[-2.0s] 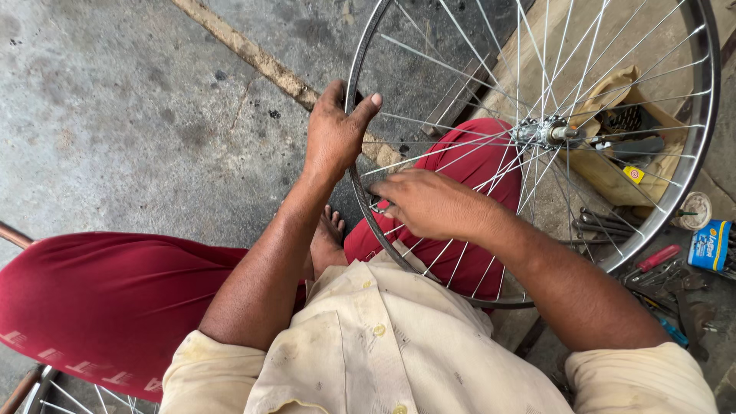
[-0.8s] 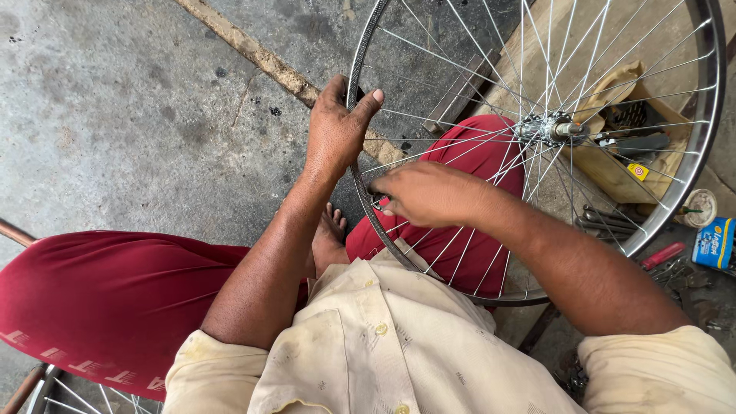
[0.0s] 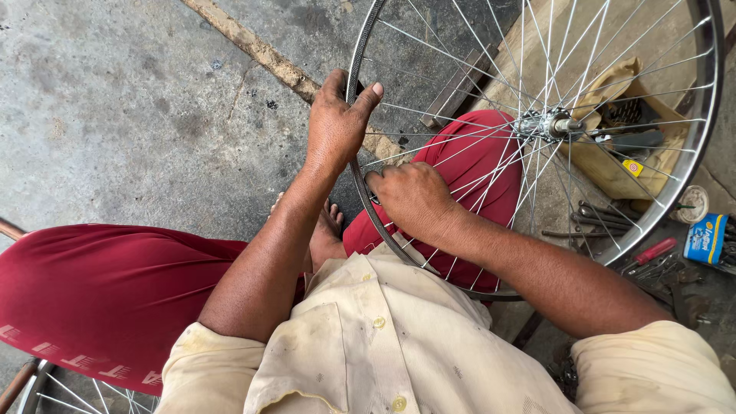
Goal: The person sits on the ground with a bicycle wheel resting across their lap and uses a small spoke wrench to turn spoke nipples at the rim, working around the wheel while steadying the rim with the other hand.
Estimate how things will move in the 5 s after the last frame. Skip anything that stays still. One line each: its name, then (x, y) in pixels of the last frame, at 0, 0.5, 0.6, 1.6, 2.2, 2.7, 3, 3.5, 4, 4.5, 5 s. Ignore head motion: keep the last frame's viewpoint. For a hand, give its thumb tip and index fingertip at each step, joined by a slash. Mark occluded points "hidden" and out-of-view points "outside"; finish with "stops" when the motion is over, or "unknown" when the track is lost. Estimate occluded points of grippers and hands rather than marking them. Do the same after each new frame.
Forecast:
small round metal spoke wrench: (373, 193) hidden hidden (378, 193) (402, 216) (406, 178) (387, 184) (390, 179) (394, 178) (397, 172) (390, 178)
left hand: (380, 88)/(353, 97) (379, 89)/(352, 100) (379, 89)/(352, 100) (380, 88)/(353, 93) (386, 87)/(365, 79) (390, 84)/(375, 90) (388, 87)/(373, 90) (392, 84)/(376, 81) (393, 85)/(376, 83) (393, 84)/(374, 86) (392, 83)/(372, 72)
right hand: (385, 196)/(387, 191) (381, 190)/(378, 186) (376, 192)/(378, 191) (390, 210)/(388, 192) (416, 222)/(405, 206) (421, 182)/(405, 161) (393, 189)/(387, 173) (399, 194)/(388, 165) (400, 191)/(390, 161) (399, 186)/(393, 160) (401, 191)/(397, 170)

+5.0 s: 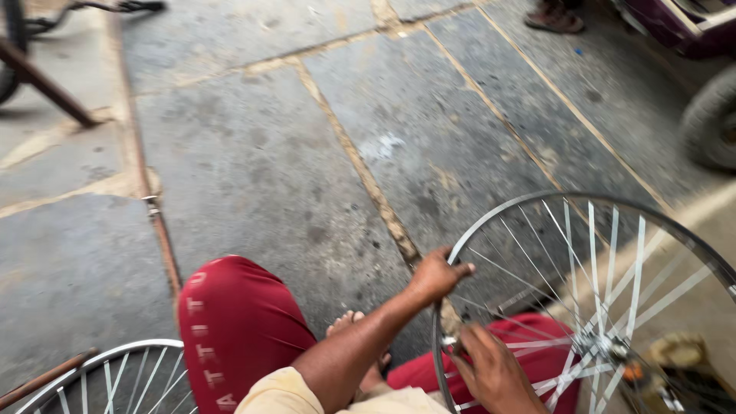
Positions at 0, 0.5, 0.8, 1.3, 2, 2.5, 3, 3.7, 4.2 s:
spoked metal bicycle wheel: (595, 347) (595, 350) (595, 348) (597, 350) (599, 351) (597, 350) (596, 345) (577, 340) (589, 345)
small round metal spoke wrench: (450, 343) (444, 351) (442, 349) (445, 350) (442, 351) (449, 352) (447, 357) (429, 363) (433, 363)
left hand: (475, 268)/(460, 254) (460, 267)/(441, 259) (459, 267)/(440, 263) (463, 268)/(443, 266) (465, 269)/(445, 265) (463, 265)/(443, 262) (459, 274)/(441, 279) (454, 268)/(438, 268) (460, 267)/(445, 269)
right hand: (456, 360)/(459, 338) (447, 363)/(452, 337) (444, 368)/(450, 345) (446, 371)/(451, 348) (444, 367)/(447, 341) (454, 364)/(455, 355) (455, 361)/(450, 344) (429, 374)/(434, 349) (437, 372)/(441, 351)

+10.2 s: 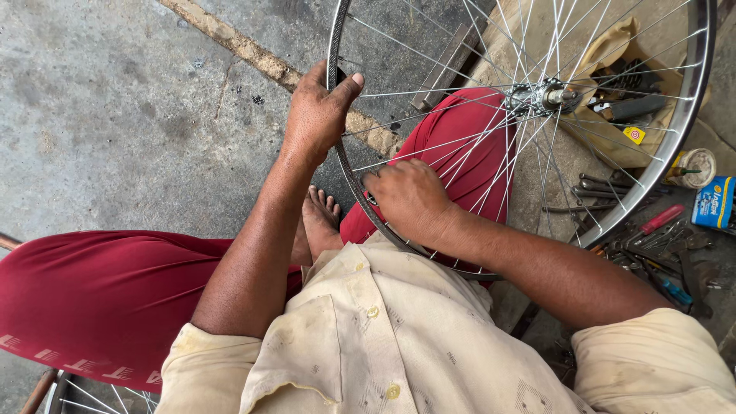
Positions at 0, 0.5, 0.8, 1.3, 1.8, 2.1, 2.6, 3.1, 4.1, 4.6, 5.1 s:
spoked metal bicycle wheel: (528, 99) (527, 96) (526, 95) (527, 95) (529, 95) (529, 95) (531, 97) (529, 94) (513, 97) (492, 88) (503, 99)
small round metal spoke wrench: (371, 198) (373, 193) (374, 189) (376, 183) (366, 169) (373, 186) (379, 187) (377, 187) (371, 189) hidden hidden
left hand: (360, 78)/(344, 81) (362, 80)/(343, 80) (362, 76)/(345, 78) (361, 80)/(345, 86) (362, 80)/(345, 87) (359, 70)/(344, 79) (364, 78)/(345, 81) (363, 79)/(344, 80) (356, 77)/(340, 79) (348, 82)/(333, 91) (356, 75)/(341, 73)
right hand: (383, 195)/(379, 186) (378, 194)/(375, 184) (386, 200)/(381, 190) (385, 184)/(383, 172) (367, 162)/(366, 152) (379, 194)/(380, 169) (385, 206)/(388, 180) (385, 202)/(376, 175) (381, 193)/(377, 179) (365, 195)/(365, 183) (367, 180)/(367, 168)

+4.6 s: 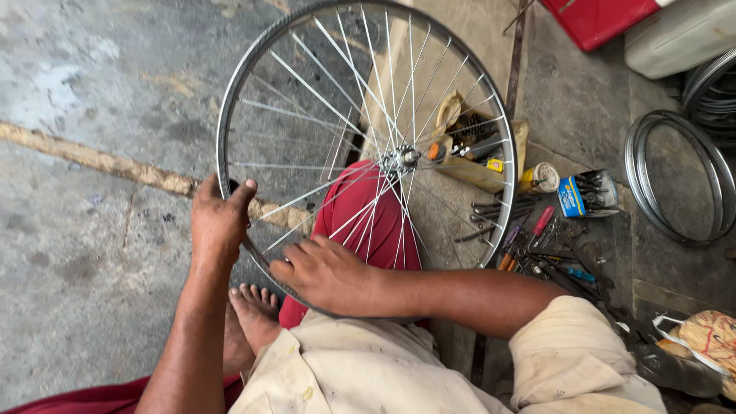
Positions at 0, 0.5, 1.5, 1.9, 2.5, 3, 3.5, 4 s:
spoked metal bicycle wheel: (376, 159) (389, 164) (391, 161) (393, 163) (397, 160) (392, 161) (400, 159) (404, 158)
small round metal spoke wrench: hidden hidden (291, 254) (296, 254) (290, 258) (289, 271) (302, 264) (307, 260)
left hand: (253, 183)/(241, 193) (260, 175)/(246, 175) (258, 165)/(231, 163) (263, 166)/(244, 172) (256, 165)/(248, 176) (255, 173)/(244, 181) (263, 172)/(247, 175) (267, 171)/(252, 171)
right hand: (294, 278)/(291, 267) (295, 262)/(292, 252) (301, 259)/(291, 241) (312, 256)/(306, 243) (296, 272)/(296, 263) (303, 284)/(304, 276) (294, 257)/(308, 253) (316, 271)/(312, 249)

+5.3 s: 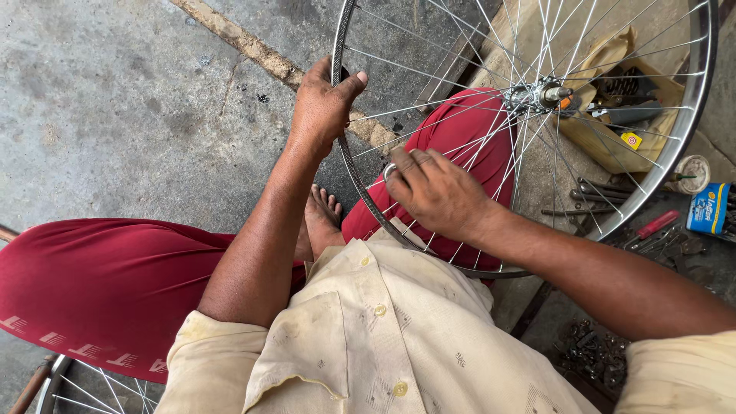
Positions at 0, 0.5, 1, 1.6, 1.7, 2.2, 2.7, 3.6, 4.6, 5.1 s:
small round metal spoke wrench: (390, 173) (379, 179) (375, 186) (380, 183) (377, 184) (401, 169) (383, 155) (364, 175) stops
left hand: (365, 73)/(338, 63) (367, 76)/(352, 76) (368, 77)/(348, 70) (368, 75)/(340, 62) (366, 77)/(349, 69) (362, 78)/(344, 75) (357, 74)/(344, 105) (364, 84)/(351, 84) (359, 86)/(345, 91) (357, 87)/(345, 91)
right hand: (402, 186)/(401, 174) (378, 193)/(387, 174) (383, 189)/(382, 176) (381, 196)/(383, 176) (381, 196)/(383, 181) (404, 188)/(406, 174) (386, 175)/(384, 155) (372, 178)/(368, 160) (372, 187)/(370, 163) (370, 189)/(370, 159)

